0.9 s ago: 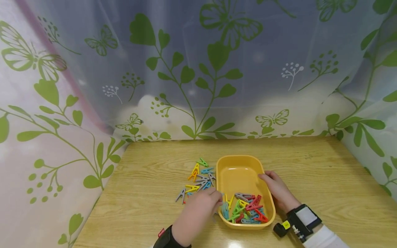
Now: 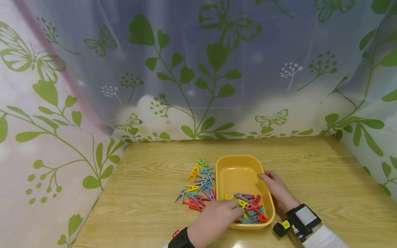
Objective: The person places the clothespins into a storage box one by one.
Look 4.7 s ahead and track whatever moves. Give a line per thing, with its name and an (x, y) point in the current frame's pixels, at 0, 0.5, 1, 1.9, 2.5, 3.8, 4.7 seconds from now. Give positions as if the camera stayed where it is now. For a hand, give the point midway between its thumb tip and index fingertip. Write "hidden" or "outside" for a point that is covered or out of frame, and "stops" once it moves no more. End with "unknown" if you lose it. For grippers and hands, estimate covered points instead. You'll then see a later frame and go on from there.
gray clothespin: hidden hidden hidden (214, 219) (214, 218) (213, 189) (235, 213)
left hand: (237, 213) (238, 214) (228, 205) (214, 215) (211, 217) (216, 195) (227, 212)

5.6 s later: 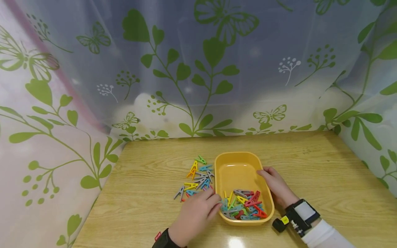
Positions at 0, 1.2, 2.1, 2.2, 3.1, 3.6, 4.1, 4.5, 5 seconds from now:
blue-gray clothespin: (180, 192) (180, 192) (180, 191) (179, 190) (202, 180) (219, 192) (226, 196) (228, 201) (226, 204)
left hand: (220, 200) (176, 193) (176, 192) (175, 190) (199, 185) (213, 192) (217, 194) (220, 196) (221, 198)

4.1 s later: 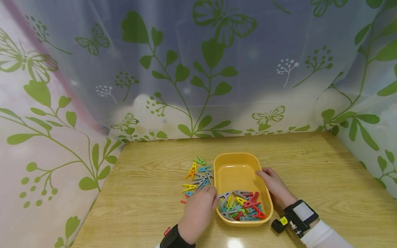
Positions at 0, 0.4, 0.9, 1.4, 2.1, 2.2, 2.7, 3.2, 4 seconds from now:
blue-gray clothespin: (225, 197) (227, 202) (225, 205) stops
red clothespin: (187, 201) (187, 201) (187, 201) (187, 201) (187, 201) (187, 201) (187, 200) (187, 199) (200, 185)
left hand: (216, 195) (219, 197) (220, 199) (201, 184) (185, 197) (186, 197) (185, 199) (183, 197) (197, 185)

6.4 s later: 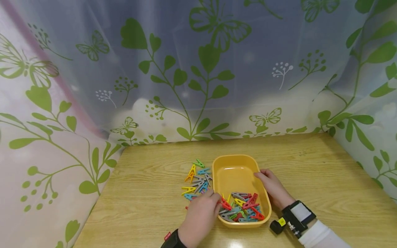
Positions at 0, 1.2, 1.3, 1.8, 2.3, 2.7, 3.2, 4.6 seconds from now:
red clothespin: (195, 209) (195, 209) (195, 209) (194, 209) (193, 208) (193, 197) (214, 191) (235, 204)
left hand: (220, 200) (189, 201) (189, 203) (189, 207) (188, 204) (187, 194) (207, 189) (228, 199)

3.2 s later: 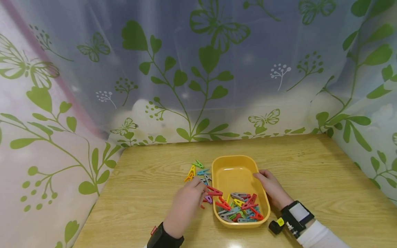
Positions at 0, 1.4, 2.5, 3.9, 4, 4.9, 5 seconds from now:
red clothespin: (213, 192) (234, 205) (231, 199) (231, 199) (231, 199) hidden hidden
red clothespin: (202, 206) (202, 206) (202, 203) hidden hidden (230, 202) (230, 202)
left hand: (206, 190) (227, 199) (203, 202) (200, 186) (201, 185) (230, 204) (230, 204)

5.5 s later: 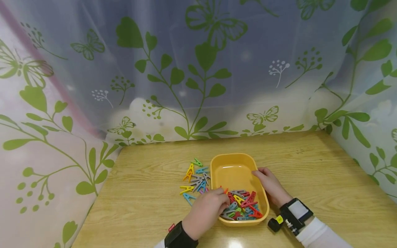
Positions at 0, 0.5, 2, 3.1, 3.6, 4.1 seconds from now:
light blue clothespin: (189, 198) (189, 198) (190, 200) hidden (196, 182) (212, 183)
left hand: (227, 202) (227, 202) (191, 199) (189, 197) (193, 186) (212, 189)

